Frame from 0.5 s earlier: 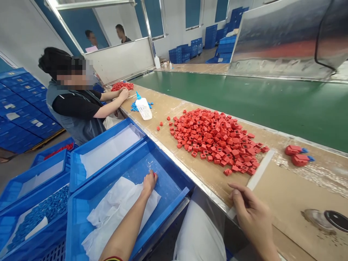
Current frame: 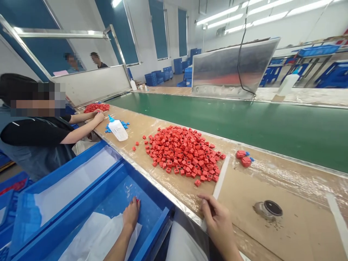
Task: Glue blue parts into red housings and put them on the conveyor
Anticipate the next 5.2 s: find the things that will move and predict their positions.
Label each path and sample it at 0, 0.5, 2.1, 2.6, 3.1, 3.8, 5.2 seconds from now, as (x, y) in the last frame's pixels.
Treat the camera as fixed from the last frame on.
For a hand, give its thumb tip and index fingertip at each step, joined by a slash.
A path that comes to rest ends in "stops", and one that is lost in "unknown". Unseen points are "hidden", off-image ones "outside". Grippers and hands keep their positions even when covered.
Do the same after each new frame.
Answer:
crumpled white liner sheet: (98, 239) (98, 239) outside (127, 240) (135, 228) (144, 216) (134, 211)
handful of red housings: (122, 196) (123, 184) hidden hidden hidden hidden hidden
left hand: (141, 202)/(137, 201) (141, 178)/(137, 174) outside outside outside/(86, 258) outside/(88, 258) (123, 211)/(119, 200)
right hand: (202, 200)/(196, 199) (201, 204)/(193, 203) outside (144, 227)/(145, 208) unknown

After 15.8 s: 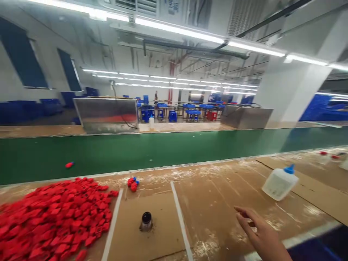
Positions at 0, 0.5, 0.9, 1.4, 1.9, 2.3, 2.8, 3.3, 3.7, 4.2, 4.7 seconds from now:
red part with blue tip: (70, 165) (70, 165) (83, 165) (97, 163) (139, 174) (183, 187) (188, 194) (187, 208) (159, 214) (153, 216) (151, 219)
small red housing: hidden hidden hidden hidden hidden hidden hidden (126, 238) (135, 247) (135, 247) (137, 247)
right hand: (238, 215)/(235, 211) (177, 183)/(177, 186) unknown

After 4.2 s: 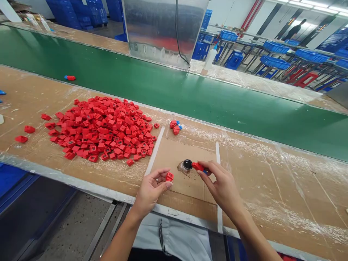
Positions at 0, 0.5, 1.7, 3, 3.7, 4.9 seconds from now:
red part with blue tip: (200, 167) (198, 168) (194, 167) (200, 159) (180, 181) (178, 190)
small red housing: (170, 176) (171, 178) (171, 178) (172, 179) (174, 184) (174, 190)
left hand: (173, 182)/(171, 170) (174, 184)/(174, 172) (173, 183)/(173, 174) (175, 185)/(175, 175) (177, 190)/(178, 180) (178, 196)/(181, 190)
right hand: (200, 170)/(197, 164) (199, 171)/(195, 165) (198, 170)/(192, 164) (201, 163)/(197, 156) (186, 185)/(182, 176) (183, 195)/(179, 192)

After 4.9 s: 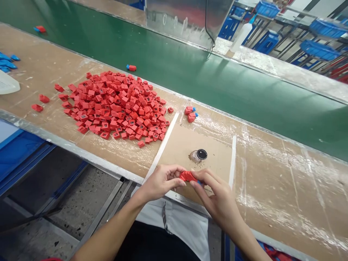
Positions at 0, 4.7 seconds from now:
red part with blue tip: (191, 177) (206, 102)
small red housing: (183, 176) (210, 102)
left hand: (187, 183)/(190, 178) (173, 164)/(174, 151)
right hand: (193, 183)/(188, 179) (202, 102)/(202, 106)

